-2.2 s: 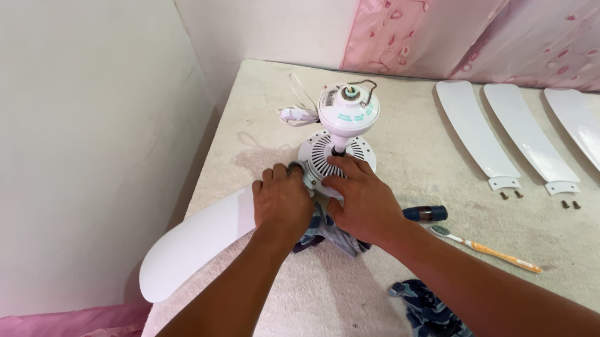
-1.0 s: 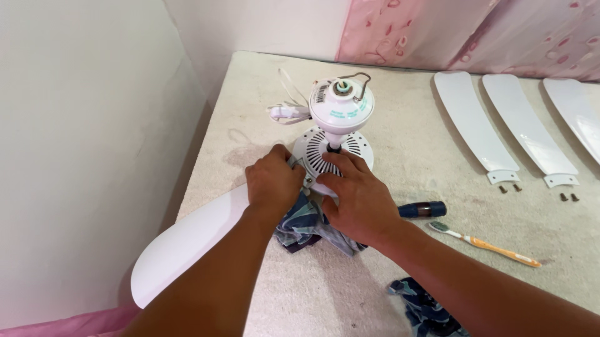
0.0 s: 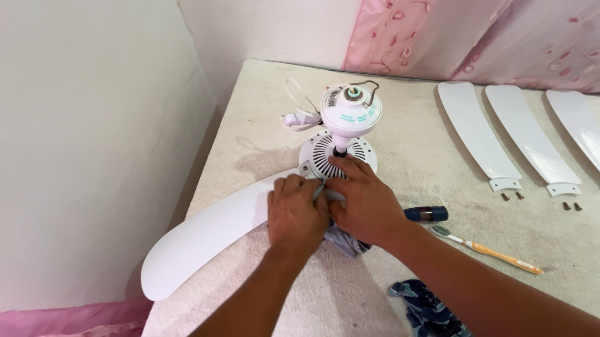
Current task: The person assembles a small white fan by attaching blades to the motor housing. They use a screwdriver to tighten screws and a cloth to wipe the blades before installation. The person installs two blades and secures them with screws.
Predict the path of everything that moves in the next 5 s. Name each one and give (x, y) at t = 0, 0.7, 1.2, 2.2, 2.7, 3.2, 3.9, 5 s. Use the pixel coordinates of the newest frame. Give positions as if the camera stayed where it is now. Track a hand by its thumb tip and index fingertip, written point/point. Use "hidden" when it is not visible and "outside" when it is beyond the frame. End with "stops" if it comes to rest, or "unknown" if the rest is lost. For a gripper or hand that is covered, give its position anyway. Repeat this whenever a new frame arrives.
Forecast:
white fan motor housing with attached blade: (339, 150) (340, 156) (337, 165) (337, 147) (336, 149) (340, 150) stops
gray cloth with dark trim: (341, 240) (336, 271) (336, 271) (336, 271) (336, 271) (336, 271) (355, 279) hidden
left hand: (321, 196)/(319, 187) (314, 188)/(325, 201) (296, 196)/(300, 190) (288, 157)/(297, 159) (315, 173)/(294, 155) (312, 183)/(299, 150) (346, 257)/(341, 236) (393, 239)/(389, 210)
right hand: (335, 203)/(327, 187) (365, 169)/(372, 165) (360, 185)/(359, 177) (348, 177)/(355, 181) (349, 179)/(363, 169) (352, 186)/(371, 167) (359, 249)/(360, 238) (377, 214)/(366, 220)

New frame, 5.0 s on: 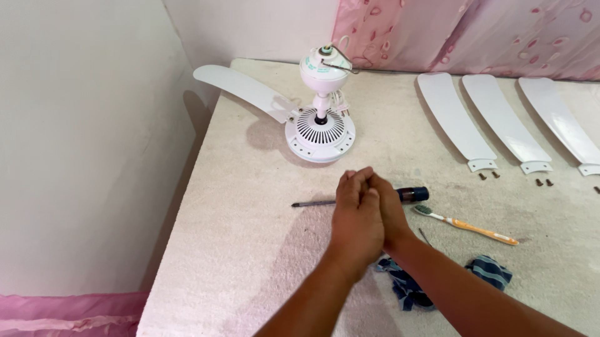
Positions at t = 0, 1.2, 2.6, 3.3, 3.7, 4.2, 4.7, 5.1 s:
white fan blade: (453, 120) (448, 105) (425, 149) (430, 163) (440, 117) (416, 119) (396, 148) (404, 123)
blue striped cloth: (489, 272) (489, 272) (489, 272) (481, 287) (439, 155) (422, 152) (431, 193) (398, 167)
left hand: (370, 190)/(368, 169) (484, 151)/(446, 140) (423, 189)/(414, 171) (425, 198)/(415, 182) (418, 159)/(432, 148) (395, 153)/(406, 144) (383, 165)/(382, 150) (384, 149)/(398, 141)
right hand: (359, 177)/(349, 185) (480, 148)/(488, 141) (457, 260)/(463, 247) (472, 274)/(476, 271) (437, 177)/(435, 161) (414, 189)/(418, 164) (440, 193)/(439, 184) (403, 172)/(401, 144)

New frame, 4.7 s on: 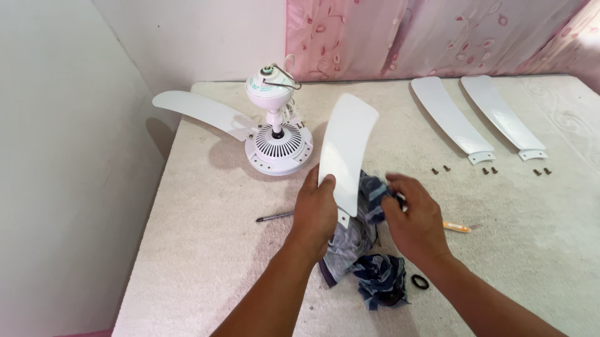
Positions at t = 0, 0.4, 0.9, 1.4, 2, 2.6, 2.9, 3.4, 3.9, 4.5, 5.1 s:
white fan blade: (344, 157) (347, 134) (337, 146) (354, 87) (192, 141) (179, 179) (158, 181) (159, 185) (157, 180) (166, 182) (180, 181)
blue striped cloth: (375, 197) (339, 176) (372, 148) (362, 136) (303, 131) (270, 167) (266, 188) (278, 182) (275, 182) (284, 174) (284, 197)
left hand: (331, 174)/(331, 160) (328, 160)/(343, 151) (326, 169)/(322, 155) (334, 148)/(346, 133) (246, 159)/(272, 159) (238, 185)/(258, 179) (208, 181)/(236, 178) (216, 182)/(238, 177) (220, 180)/(243, 177) (226, 181)/(247, 178) (223, 182)/(247, 181)
right hand: (387, 195)/(386, 187) (349, 179)/(344, 154) (381, 123)/(370, 116) (360, 148)/(376, 128) (305, 129)/(305, 112) (274, 169)/(274, 159) (277, 192)/(274, 177) (270, 181)/(274, 172) (265, 180)/(270, 173) (277, 171)/(282, 167) (269, 180)/(269, 191)

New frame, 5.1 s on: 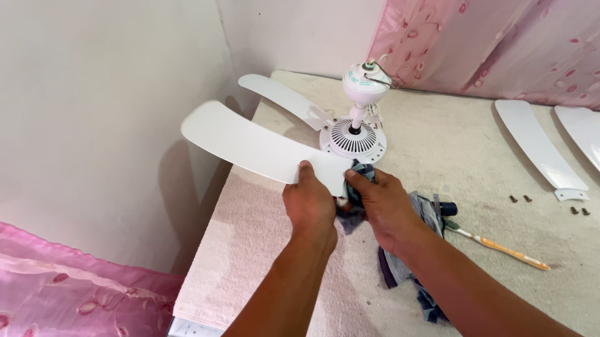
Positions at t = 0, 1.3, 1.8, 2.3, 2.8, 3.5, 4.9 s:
white fan blade: (264, 153) (261, 143) (270, 144) (242, 142) (233, 124) (230, 123) (239, 169)
blue striped cloth: (356, 189) (346, 174) (353, 176) (371, 172) (331, 170) (338, 176) (363, 208)
left hand: (304, 162)/(322, 166) (299, 156)/(297, 150) (297, 131)/(317, 146) (328, 158)/(332, 155) (325, 170)/(334, 170) (327, 167)/(334, 167) (313, 167)/(322, 170)
right hand: (347, 169)/(343, 180) (339, 188)/(345, 155) (346, 174)/(346, 165) (364, 161)/(362, 183) (339, 194)/(331, 170) (350, 198)/(341, 181) (371, 175)/(375, 172)

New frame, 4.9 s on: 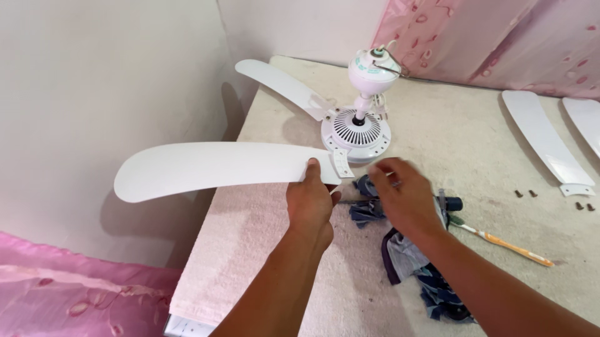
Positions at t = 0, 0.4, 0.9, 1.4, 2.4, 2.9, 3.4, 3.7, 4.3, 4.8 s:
white fan blade: (232, 164) (258, 175) (259, 209) (258, 209) (259, 207) (257, 205) (261, 201) stops
left hand: (312, 162)/(322, 164) (331, 174)/(340, 183) (339, 202)/(317, 157) (327, 191)/(310, 156) (331, 187)/(314, 155) (335, 193)/(311, 147) (398, 180)/(387, 158) (461, 204)/(453, 192) (508, 212)/(495, 203) (540, 201)/(530, 197)
right hand: (373, 171)/(377, 167) (353, 163)/(346, 167) (357, 161)/(351, 165) (357, 175)/(351, 172) (359, 184)/(355, 183) (364, 187)/(358, 185) (413, 175)/(402, 173) (463, 188)/(452, 192) (537, 210)/(529, 213) (541, 200)/(539, 198)

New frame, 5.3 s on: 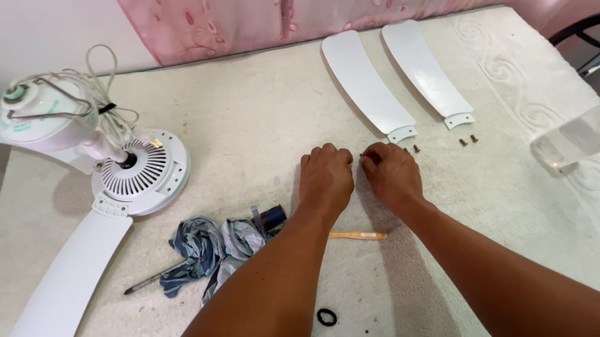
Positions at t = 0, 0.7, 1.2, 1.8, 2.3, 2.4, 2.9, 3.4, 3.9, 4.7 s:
white fan motor housing with attached blade: (126, 160) (126, 160) (126, 160) (126, 160) (126, 160) (126, 160) (127, 161) (138, 167) (139, 169) (98, 186)
white fan blade: (70, 271) (70, 271) (70, 271) (70, 271) (70, 271) (53, 315) (120, 262) (119, 259) (28, 305) outside
blue striped cloth: (194, 251) (194, 251) (214, 240) (238, 256) stops
small metal screw: (352, 161) (221, 183) (216, 204) (210, 226) (216, 229) stops
small metal screw: (362, 155) (266, 185) hidden hidden hidden hidden hidden (193, 197) (191, 208) (166, 221)
screwdriver with dark blue handle: (171, 271) (171, 271) (91, 322) (124, 329) stops
left hand: (347, 164)/(350, 164) (215, 183)/(213, 178) (181, 237)/(180, 233) (184, 244)/(183, 238) (128, 212)/(106, 203) (110, 203)/(92, 199) (107, 201)/(114, 204) (116, 203)/(119, 204) (116, 202)/(123, 195) (133, 231)/(129, 210)
right hand: (364, 158)/(368, 158) (270, 185)/(274, 178) (204, 233)/(209, 227) (219, 235)/(224, 228) (203, 202)/(207, 204) (194, 193)/(205, 198) (174, 174)/(186, 189) (190, 185)/(198, 197) (185, 193)/(195, 207) (177, 210)/(177, 214)

